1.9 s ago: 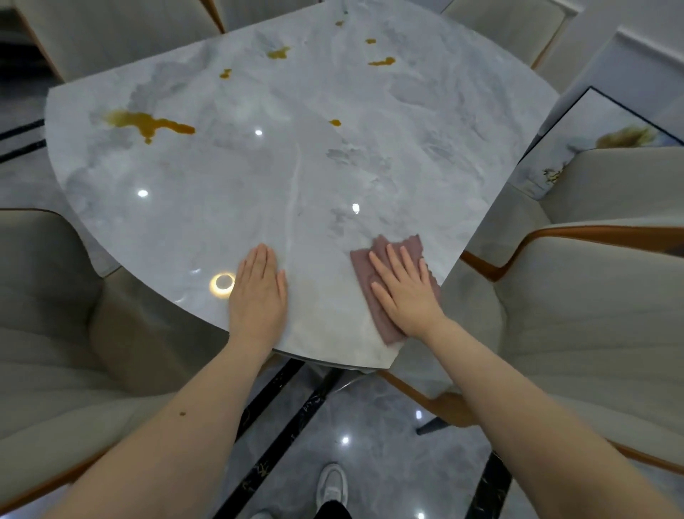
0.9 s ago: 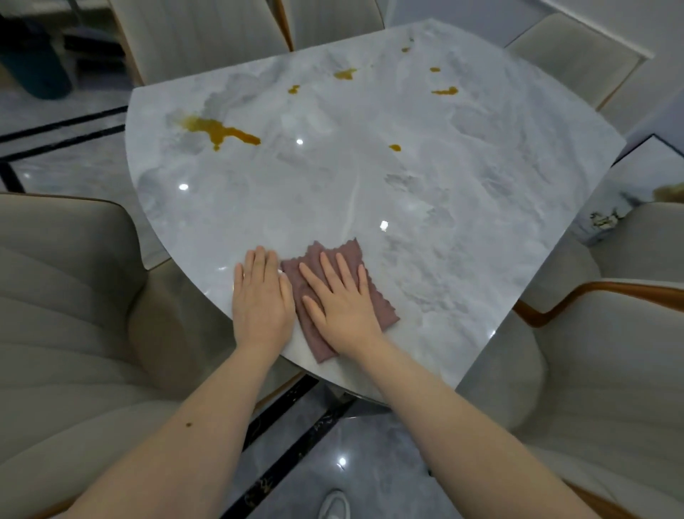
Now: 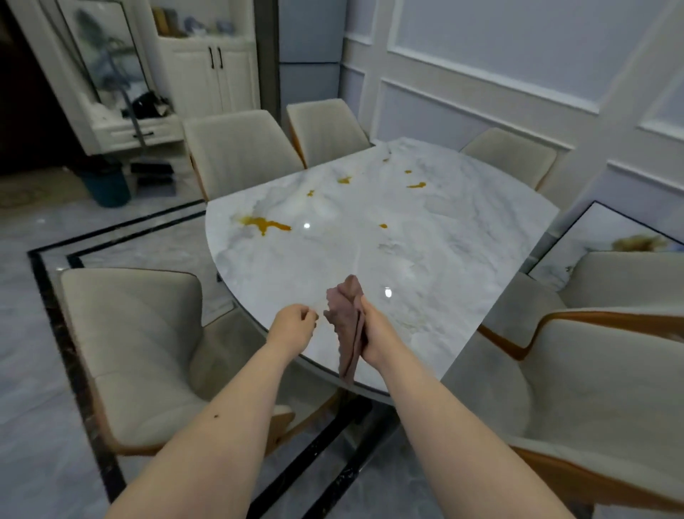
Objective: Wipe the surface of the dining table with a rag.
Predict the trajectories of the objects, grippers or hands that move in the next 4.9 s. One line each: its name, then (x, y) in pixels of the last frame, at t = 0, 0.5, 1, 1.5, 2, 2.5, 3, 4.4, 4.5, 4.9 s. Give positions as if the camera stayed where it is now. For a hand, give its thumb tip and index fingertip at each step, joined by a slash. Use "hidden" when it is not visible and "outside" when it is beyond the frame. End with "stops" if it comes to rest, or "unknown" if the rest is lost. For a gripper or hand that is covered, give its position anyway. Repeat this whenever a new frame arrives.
mauve cleaning rag: (346, 321) (251, 310) outside outside outside outside (132, 163) (286, 227) (288, 233) (272, 222)
left hand: (309, 310)/(316, 323) (229, 286)/(226, 289) outside outside outside outside (139, 145)/(129, 147) (272, 201)/(278, 203) stops

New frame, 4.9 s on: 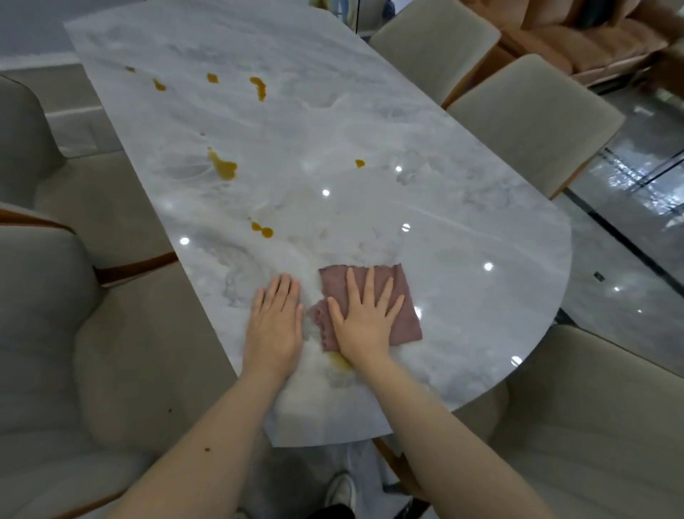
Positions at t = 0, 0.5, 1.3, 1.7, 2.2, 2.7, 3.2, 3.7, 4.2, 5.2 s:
mauve cleaning rag: (367, 306) (368, 300) (364, 367) (355, 350) (383, 335) (418, 326) (424, 308) (407, 338) (302, 357) (289, 257)
left hand: (299, 306)/(292, 288) (296, 302)/(291, 277) (299, 302)/(293, 277) (298, 303)/(294, 279) (304, 306)/(299, 279) (314, 314)/(307, 285) (312, 312)/(307, 285) (266, 306)/(262, 281) (232, 319)/(223, 292) (202, 236)/(187, 214)
right hand: (330, 297)/(350, 270) (335, 289)/(355, 264) (331, 369)/(339, 327) (316, 350)/(330, 311) (350, 332)/(362, 298) (383, 314)/(399, 285) (390, 299)/(403, 271) (375, 337)/(383, 299) (267, 368)/(273, 320) (252, 254)/(269, 223)

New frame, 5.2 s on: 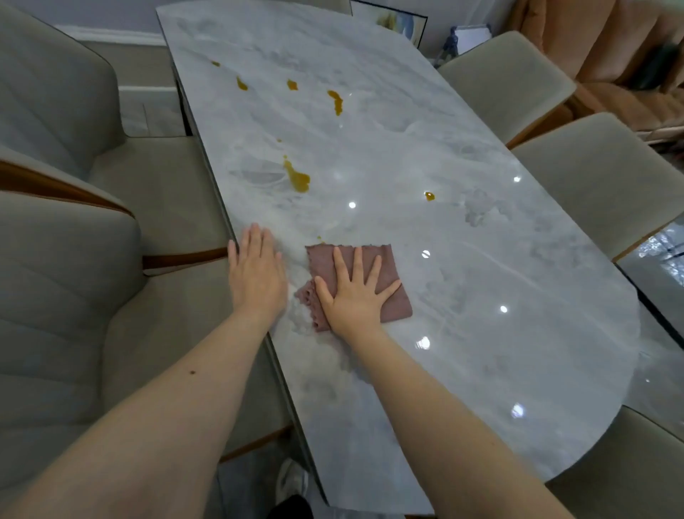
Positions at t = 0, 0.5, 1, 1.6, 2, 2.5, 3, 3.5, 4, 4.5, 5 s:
mauve cleaning rag: (355, 286) (319, 216) (329, 215) (311, 183) (289, 157) (294, 155) (306, 176) (321, 193) (263, 148) (293, 148) (324, 181)
left hand: (273, 249)/(260, 223) (257, 209)/(238, 189) (246, 188)/(242, 194) (245, 180)/(225, 163) (245, 175)/(225, 159) (248, 171)/(226, 161) (248, 171)/(227, 159) (240, 171)/(221, 160) (244, 170)/(223, 163) (242, 169)/(221, 161) (242, 194)/(220, 173)
right hand: (319, 276)/(338, 246) (283, 208)/(301, 182) (294, 209)/(312, 181) (291, 189)/(283, 163) (263, 156)/(263, 134) (269, 154)/(269, 133) (307, 162)/(289, 160) (315, 191)/(308, 174) (259, 143)/(252, 126) (289, 143)/(281, 133) (319, 174)/(311, 161)

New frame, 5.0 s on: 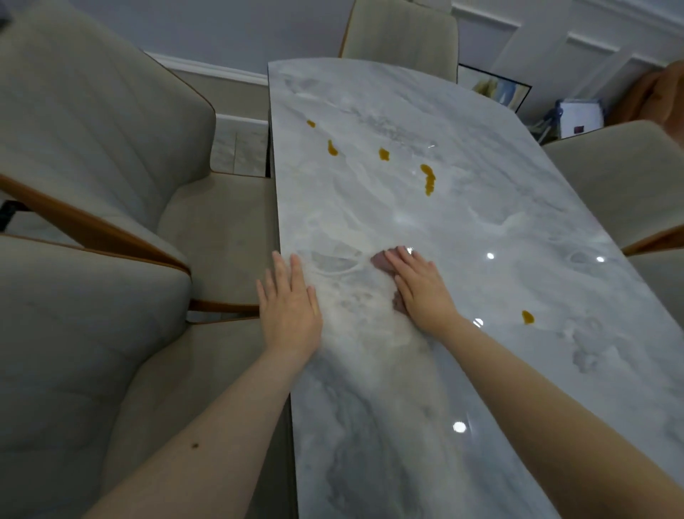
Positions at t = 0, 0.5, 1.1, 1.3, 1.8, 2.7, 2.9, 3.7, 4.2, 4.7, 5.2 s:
mauve cleaning rag: (401, 278) (389, 307) (392, 295) (350, 310) (521, 337) (522, 346) (518, 304) (465, 342) (404, 292) (314, 336) (326, 410)
left hand: (305, 283)/(287, 253) (302, 314)/(287, 285) (303, 333)/(304, 323) (310, 305)/(288, 280) (448, 329)/(428, 304) (444, 307)/(427, 285) (446, 307)/(428, 284) (442, 301)/(422, 280) (291, 301)/(276, 275) (273, 322)/(279, 304) (265, 369)/(271, 365)
right hand: (397, 270)/(389, 249) (389, 305)/(374, 278) (393, 290)/(383, 266) (350, 317)/(342, 281) (532, 336)/(532, 319) (529, 345)/(522, 315) (517, 298)/(526, 279) (465, 340)/(463, 310) (399, 285)/(419, 263) (316, 337)/(314, 308) (343, 391)/(332, 366)

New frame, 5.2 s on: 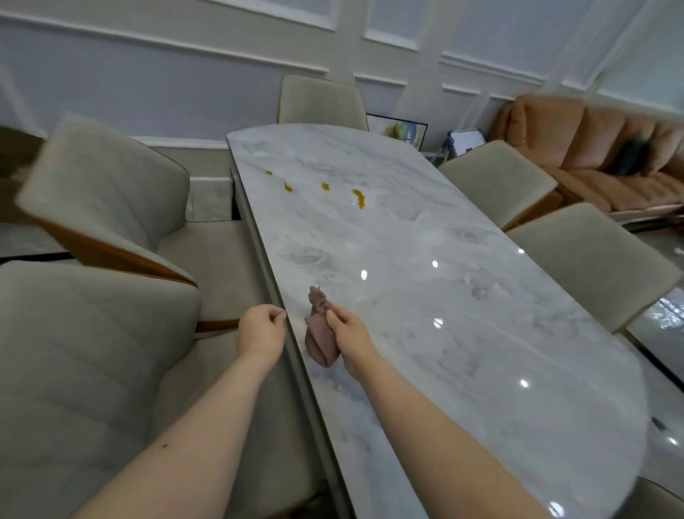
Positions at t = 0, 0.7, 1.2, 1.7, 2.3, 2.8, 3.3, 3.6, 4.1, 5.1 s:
mauve cleaning rag: (321, 330) (65, 315) outside outside outside outside (127, 41) (185, 52) (242, 88) (342, 186)
left hand: (280, 312)/(282, 313) outside outside outside outside outside (125, 25)/(118, 21) (191, 45)/(184, 38) (246, 73)/(241, 79) (318, 170)/(358, 165)
right hand: (328, 314)/(319, 306) (82, 293)/(17, 305) outside outside outside outside (135, 41)/(141, 48) (197, 51)/(192, 47) (255, 86)/(261, 92) (347, 180)/(356, 187)

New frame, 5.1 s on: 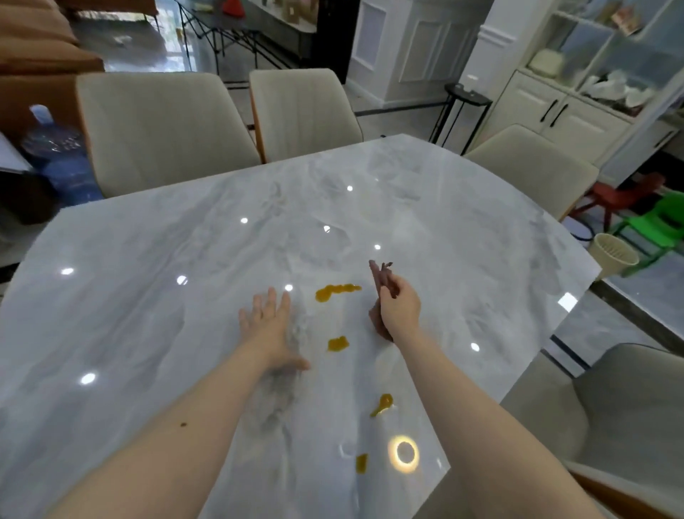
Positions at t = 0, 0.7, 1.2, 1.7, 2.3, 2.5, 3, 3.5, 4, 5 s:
mauve cleaning rag: (384, 301) (315, 314) (313, 309) (357, 312) (374, 325) (356, 394) (381, 374) (388, 419) (385, 426) (441, 392)
left hand: (308, 362)/(282, 288) (299, 364)/(262, 291) (300, 364)/(263, 290) (311, 395)/(279, 320) (312, 431)/(281, 334) (312, 430)/(280, 334) (314, 427)/(291, 339) outside/(308, 395) outside/(307, 394) (352, 427)/(325, 350)
right hand: (387, 289)/(383, 280) (321, 327)/(297, 307) (319, 317)/(298, 298) (352, 320)/(340, 297) (368, 334)/(358, 307) (355, 419)/(333, 387) (379, 385)/(365, 356) (379, 428)/(373, 390) (373, 436)/(368, 397) (429, 394)/(434, 361)

